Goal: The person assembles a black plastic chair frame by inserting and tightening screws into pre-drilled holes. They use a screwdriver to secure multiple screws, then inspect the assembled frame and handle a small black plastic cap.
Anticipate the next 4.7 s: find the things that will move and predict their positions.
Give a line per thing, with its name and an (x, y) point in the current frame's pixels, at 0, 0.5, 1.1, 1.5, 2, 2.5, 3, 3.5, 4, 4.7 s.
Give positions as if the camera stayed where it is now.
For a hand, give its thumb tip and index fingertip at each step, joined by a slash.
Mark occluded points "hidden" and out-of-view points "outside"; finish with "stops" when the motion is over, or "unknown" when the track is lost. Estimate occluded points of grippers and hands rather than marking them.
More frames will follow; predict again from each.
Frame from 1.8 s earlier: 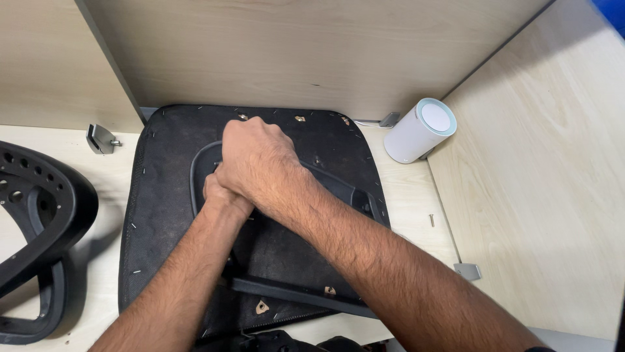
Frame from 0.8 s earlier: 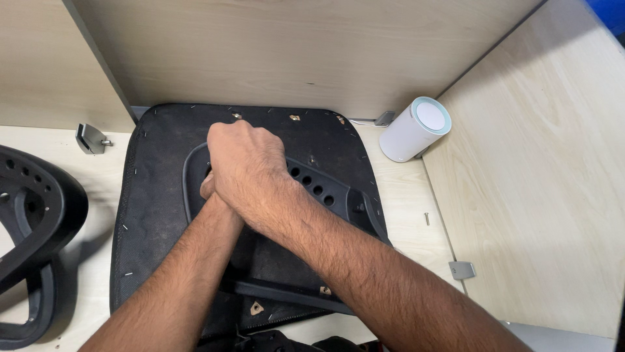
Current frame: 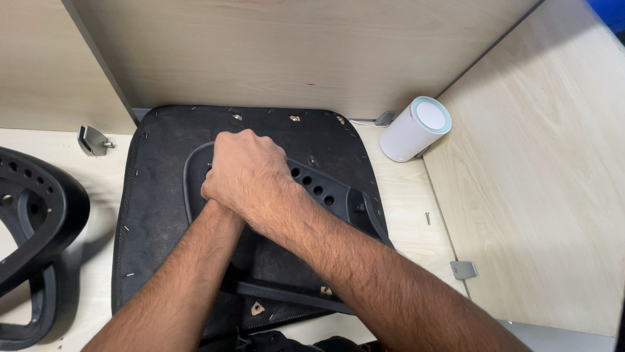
right hand: (217, 187)/(236, 178) (221, 183)/(239, 178) (224, 180)/(247, 159) (219, 186)/(243, 181) (228, 166)/(246, 169) (235, 171)/(249, 169) (225, 180)/(249, 164) (219, 188)/(245, 188) (214, 188)/(243, 188) (220, 185)/(246, 194)

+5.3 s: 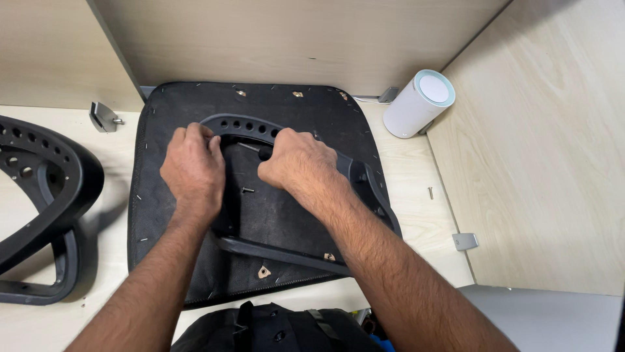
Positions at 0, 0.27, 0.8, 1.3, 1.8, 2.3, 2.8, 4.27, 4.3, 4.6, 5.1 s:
black plastic armrest frame with holes: (314, 159) (309, 160) (318, 162) (329, 167) (317, 156) (312, 150) (311, 145) (298, 144) stops
black-handled screwdriver: (264, 153) (275, 149) (301, 145) (298, 158) (286, 156) (269, 194) (261, 164) (218, 165) (218, 166) (216, 166) (210, 161)
left hand: (215, 139)/(207, 139) (214, 143)/(204, 138) (216, 138)/(206, 139) (272, 167)/(271, 163) (201, 167)/(184, 166) (213, 177)/(202, 190) (209, 183)/(210, 182) (224, 196)/(212, 162) (223, 194)/(211, 160) (218, 190)/(207, 157) (216, 188)/(202, 160)
right hand: (276, 173)/(284, 169) (289, 171)/(296, 167) (315, 163)/(322, 154) (313, 176)/(321, 164) (297, 182)/(299, 182) (268, 214)/(273, 214) (252, 177)/(261, 155) (206, 177)/(210, 153) (206, 177)/(209, 154) (206, 176)/(205, 153) (207, 176)/(202, 152)

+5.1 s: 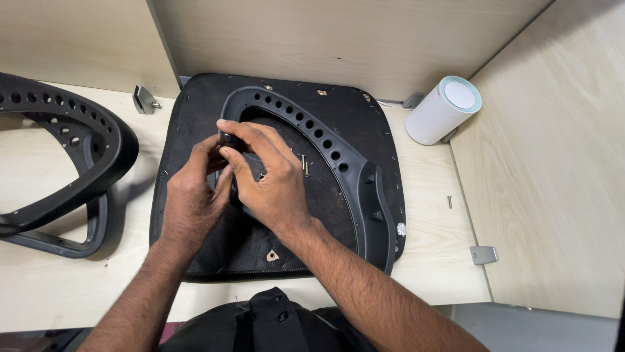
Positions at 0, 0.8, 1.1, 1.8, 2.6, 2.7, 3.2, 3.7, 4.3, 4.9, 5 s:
left hand: (233, 168)/(223, 140) (238, 165)/(219, 136) (241, 152)/(214, 124) (249, 151)/(217, 134) (251, 157)/(222, 133) (254, 158)/(223, 133) (246, 160)/(225, 126) (244, 161)/(220, 131) (246, 159)/(223, 129) (246, 156)/(216, 127) (243, 157)/(218, 125)
right hand: (226, 153)/(223, 129) (212, 147)/(219, 127) (213, 150)/(211, 127) (216, 147)/(218, 129) (216, 150)/(222, 133) (218, 147)/(222, 133) (233, 144)/(234, 121) (224, 148)/(231, 126) (224, 153)/(230, 132) (221, 153)/(221, 129) (224, 151)/(223, 124)

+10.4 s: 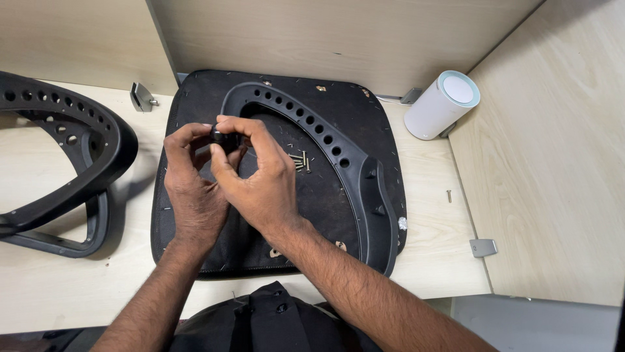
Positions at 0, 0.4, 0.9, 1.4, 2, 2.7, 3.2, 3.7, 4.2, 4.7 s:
black-handled screwdriver: (224, 138) (218, 131) (217, 127) (223, 126) (229, 121) (221, 125) (220, 127) (217, 132) (218, 127) (220, 132)
left hand: (240, 153)/(206, 129) (227, 151)/(204, 121) (219, 146)/(212, 120) (229, 139)/(212, 116) (240, 137)/(218, 108) (235, 146)/(210, 113) (234, 148)/(209, 115) (234, 148)/(209, 117) (228, 146)/(207, 116) (229, 152)/(206, 122)
right hand: (214, 150)/(222, 129) (213, 145)/(213, 121) (209, 139)/(207, 113) (210, 136)/(213, 119) (217, 130)/(217, 101) (220, 143)/(218, 113) (218, 141)/(213, 115) (216, 146)/(210, 118) (218, 140)/(217, 114) (219, 143)/(206, 120)

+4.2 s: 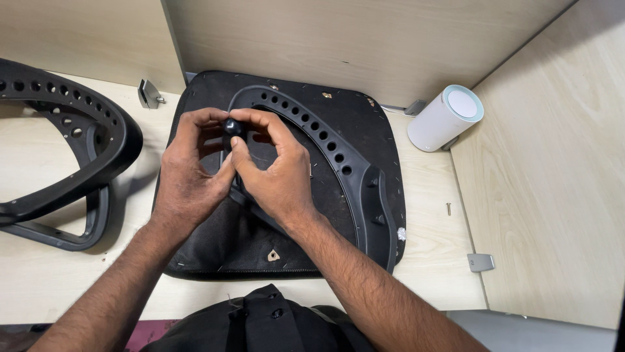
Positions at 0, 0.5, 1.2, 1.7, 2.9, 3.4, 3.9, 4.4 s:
black-handled screwdriver: (233, 129) (235, 134) (232, 140) (234, 143) (237, 134) stops
right hand: (234, 142)/(234, 116) (234, 146)/(223, 123) (224, 149)/(223, 130) (223, 149)/(222, 132) (236, 144)/(230, 125) (236, 146)/(228, 121) (236, 142)/(230, 119) (230, 147)/(231, 122)

